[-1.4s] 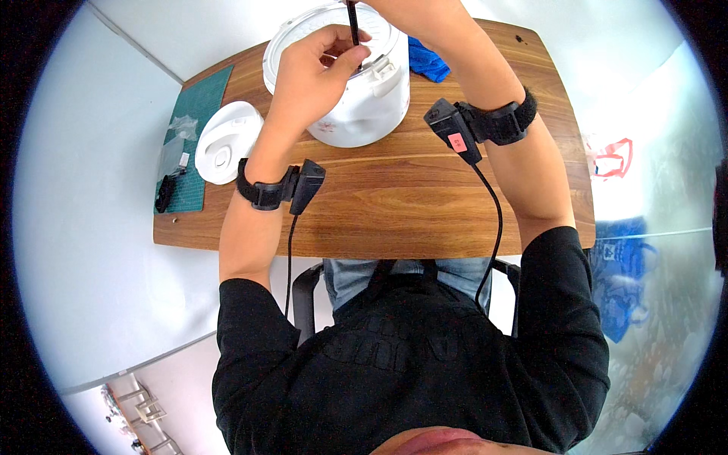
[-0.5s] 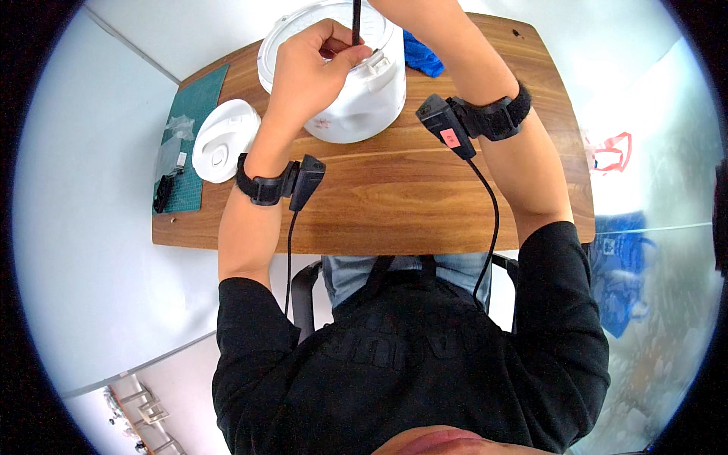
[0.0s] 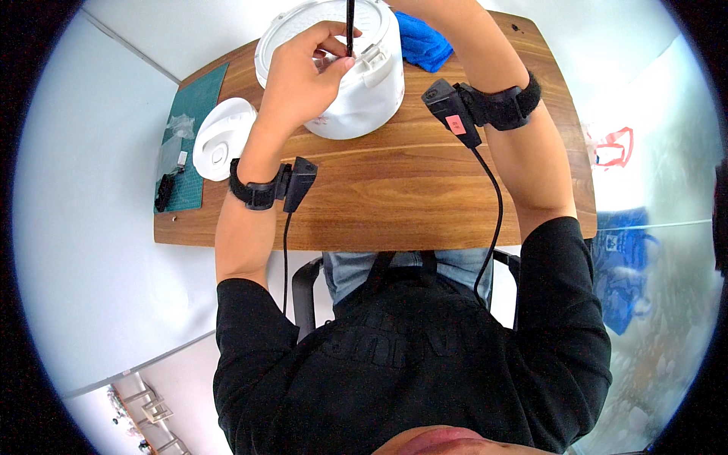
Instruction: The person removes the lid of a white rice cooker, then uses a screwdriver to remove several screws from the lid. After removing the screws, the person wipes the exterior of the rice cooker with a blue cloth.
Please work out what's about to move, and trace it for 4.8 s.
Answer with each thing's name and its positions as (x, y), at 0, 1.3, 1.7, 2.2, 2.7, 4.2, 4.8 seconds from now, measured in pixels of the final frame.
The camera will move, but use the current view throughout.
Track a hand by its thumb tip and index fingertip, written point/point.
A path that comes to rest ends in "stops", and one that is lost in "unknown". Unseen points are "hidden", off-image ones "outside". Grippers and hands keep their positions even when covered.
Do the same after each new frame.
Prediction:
white rice cooker: (333, 68) (333, 68) (333, 68) (333, 68) (325, 74) (312, 86) (314, 85)
gray-handled screwdriver with black shaft: (350, 16) (477, 54) (486, 52) (481, 54) (459, 55) (326, 33) (324, 27)
left hand: (344, 64)/(346, 48) (441, 112)/(452, 97) (443, 120)/(450, 103) (426, 90)/(426, 60) (359, 80)/(351, 51) (342, 84)/(346, 44) (330, 58)/(342, 35)
right hand: outside (489, 13)/outside (495, 17)/outside (485, 17)/outside (458, 22)/outside outside outside

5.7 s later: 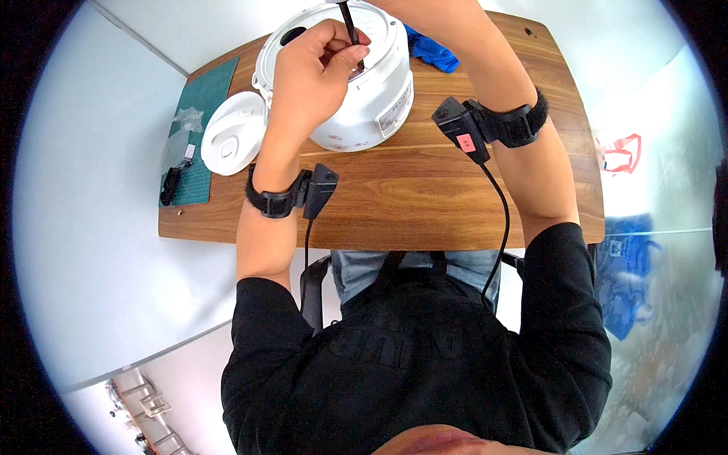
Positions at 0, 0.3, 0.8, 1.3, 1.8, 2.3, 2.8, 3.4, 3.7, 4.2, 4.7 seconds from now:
gray-handled screwdriver with black shaft: (346, 16) (341, 17) (359, 17) (361, 20) (359, 21) (358, 21) (362, 26) (359, 28) (358, 30) (405, 27) (490, 54)
left hand: (363, 48)/(361, 44) (362, 49)/(357, 45) (361, 48)/(363, 40) (364, 51)/(365, 39) (371, 53)/(366, 44) (359, 45)/(357, 28) (366, 49)/(358, 39) (359, 67)/(367, 38) (363, 65)/(367, 36) (385, 67)/(390, 20) (449, 119)/(461, 99)
right hand: outside outside outside outside outside outside outside outside outside outside (513, 7)/outside

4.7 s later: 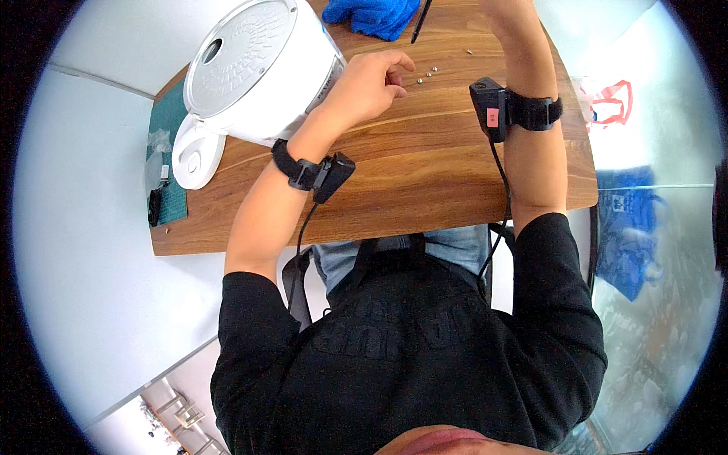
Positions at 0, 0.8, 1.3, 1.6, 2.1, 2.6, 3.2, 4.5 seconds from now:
white rice cooker: (262, 71) (262, 71) (262, 71) (264, 74) (261, 75) (255, 82) (251, 82) (240, 86)
gray-handled screwdriver with black shaft: (425, 11) (430, 20) (429, 8) (413, 11) (362, 10) (252, 33) (246, 27) (235, 30)
left hand: (399, 90)/(409, 66) (411, 94)/(416, 66) (363, 73)/(357, 39) (310, 61)/(285, 28) (269, 99)/(259, 74) (294, 69)/(276, 44) (287, 73)/(273, 56) (264, 39)/(270, 30)

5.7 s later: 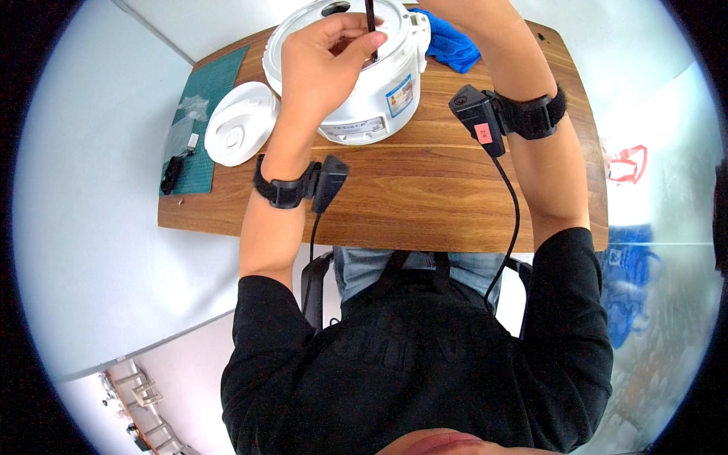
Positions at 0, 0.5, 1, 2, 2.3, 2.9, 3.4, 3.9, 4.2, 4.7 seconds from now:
gray-handled screwdriver with black shaft: (370, 14) (368, 12) (370, 13) (382, 10) (373, 20) (455, 32) (492, 60) (517, 68) (516, 73) (514, 74)
left hand: (380, 35)/(377, 26) (375, 38)/(373, 30) (384, 40)/(375, 32) (391, 42)/(382, 31) (384, 58)/(376, 37) (424, 62)/(435, 33) (460, 93)/(458, 77) (463, 121)/(458, 117) (458, 117)/(457, 114) (458, 117)/(457, 115)
right hand: outside outside outside outside outside outside (511, 14)/outside (539, 20)/(553, 4) stops

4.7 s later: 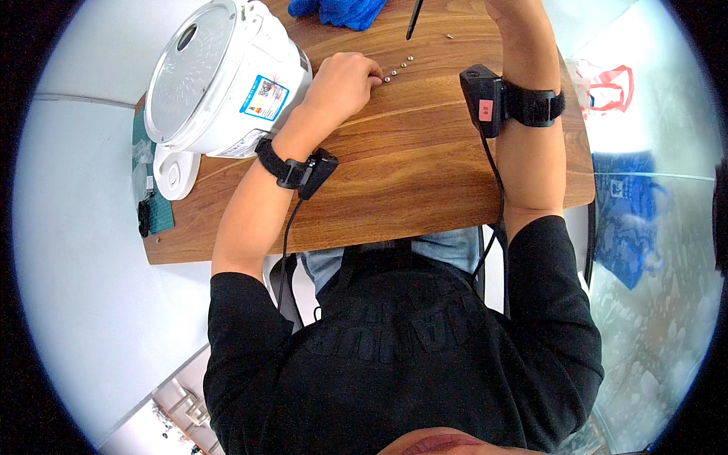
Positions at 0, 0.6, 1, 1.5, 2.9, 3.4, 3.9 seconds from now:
white rice cooker: (226, 80) (226, 80) (226, 80) (223, 82) (209, 97) (205, 102) (205, 102)
gray-handled screwdriver with black shaft: (416, 11) (417, 16) (405, 2) (337, 12) (193, 31) (186, 33) (186, 43)
left hand: (376, 79)/(376, 77) (376, 80)/(381, 70) (338, 87)/(334, 65) (260, 76)/(235, 46) (262, 86)/(230, 50) (224, 42)/(230, 22) (227, 44)/(222, 36)

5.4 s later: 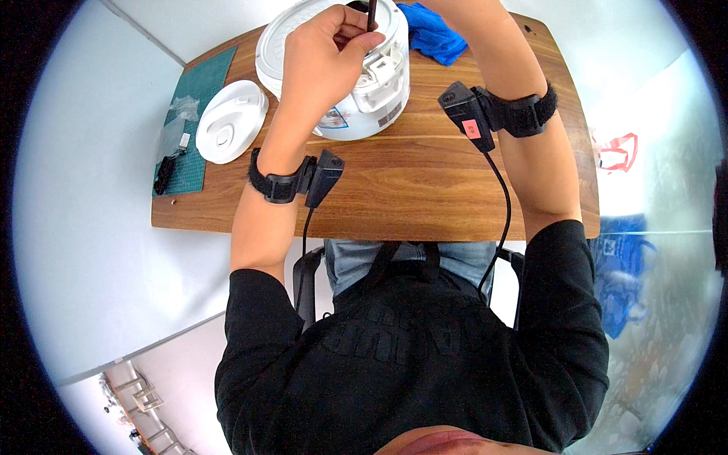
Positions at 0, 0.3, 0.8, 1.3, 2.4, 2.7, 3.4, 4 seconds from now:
gray-handled screwdriver with black shaft: (372, 13) (374, 11) (392, 1) (373, 4) (373, 7) (426, 10) (512, 57) (515, 66)
left hand: (365, 35)/(358, 27) (377, 34)/(377, 23) (387, 37)/(372, 27) (376, 47)/(378, 28) (374, 39)/(370, 24) (406, 48)/(406, 26) (457, 107)/(451, 98) (466, 109)/(469, 107)
right hand: outside outside outside outside outside outside (540, 3)/outside (534, 8)/outside

